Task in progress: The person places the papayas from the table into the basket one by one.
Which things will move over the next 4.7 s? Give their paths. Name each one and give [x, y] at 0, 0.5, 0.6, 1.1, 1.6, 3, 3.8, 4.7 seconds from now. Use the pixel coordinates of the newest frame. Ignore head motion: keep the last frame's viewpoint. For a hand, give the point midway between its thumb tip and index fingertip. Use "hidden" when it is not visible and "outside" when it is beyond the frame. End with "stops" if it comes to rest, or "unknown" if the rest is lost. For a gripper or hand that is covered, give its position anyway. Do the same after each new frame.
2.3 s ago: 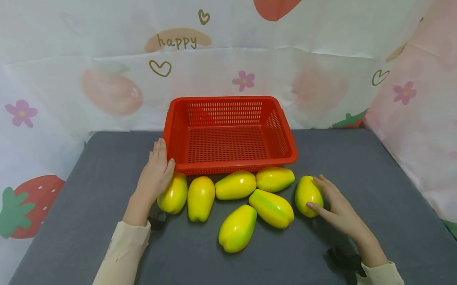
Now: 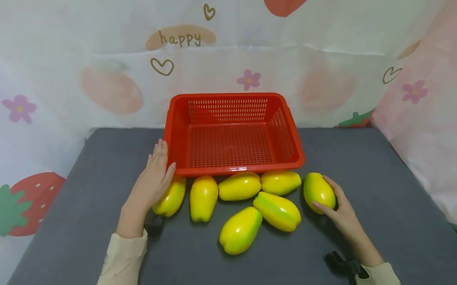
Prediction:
yellow-green papaya: [319, 192] [319, 192] [320, 192] [320, 192] [326, 185] [285, 140] [272, 141] [264, 149]
right hand: [310, 185] [311, 185] [311, 185] [311, 185] [317, 179] [276, 138] [262, 138] [254, 147]

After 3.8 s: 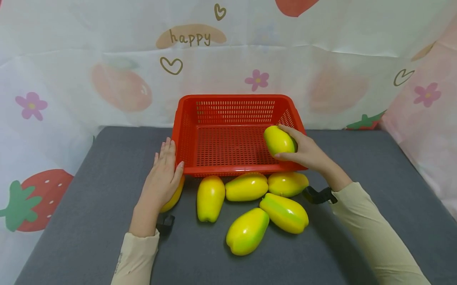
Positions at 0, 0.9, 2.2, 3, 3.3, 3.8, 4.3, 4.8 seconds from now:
yellow-green papaya: [280, 142] [271, 151] stops
right hand: [270, 140] [261, 149] [295, 163] [291, 194] [285, 199] [280, 203] [277, 210] [276, 209]

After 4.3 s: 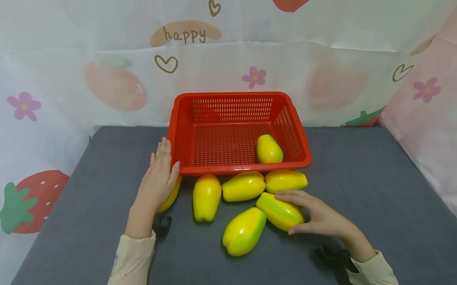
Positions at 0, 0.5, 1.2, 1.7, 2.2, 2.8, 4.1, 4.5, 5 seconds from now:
yellow papaya with green stripe: [281, 212] [281, 213] [283, 214] [286, 211] [289, 193] [277, 158] [256, 141] [251, 146] [251, 149]
right hand: [275, 209] [274, 208] [275, 207] [282, 204] [289, 190] [277, 157] [253, 137] [247, 142] [246, 147]

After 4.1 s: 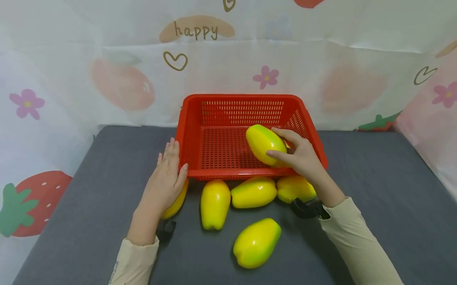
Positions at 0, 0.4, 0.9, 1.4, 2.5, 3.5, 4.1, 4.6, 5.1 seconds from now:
yellow papaya with green stripe: [266, 145] [261, 150] [261, 153] stops
right hand: [264, 140] [257, 146] [256, 150] [256, 152] [309, 162] [311, 180] [305, 182] stops

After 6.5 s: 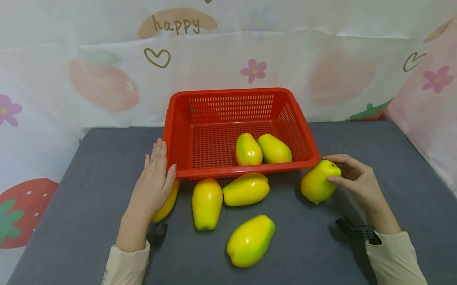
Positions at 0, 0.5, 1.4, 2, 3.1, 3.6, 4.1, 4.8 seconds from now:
yellow-green papaya: [320, 181] [319, 182] [325, 177] [341, 164] [307, 147] [291, 140] [283, 140] [276, 146]
right hand: [316, 167] [312, 166] [314, 175] [329, 161] [296, 145] [282, 136] [276, 138] [273, 143]

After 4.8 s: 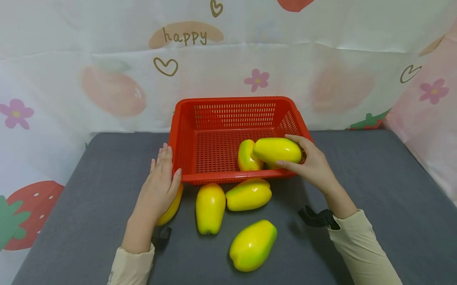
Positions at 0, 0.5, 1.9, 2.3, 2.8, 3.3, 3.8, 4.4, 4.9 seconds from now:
right hand: [275, 148] [276, 148] [294, 169] [290, 178] [268, 200] [247, 225] [240, 236] stops

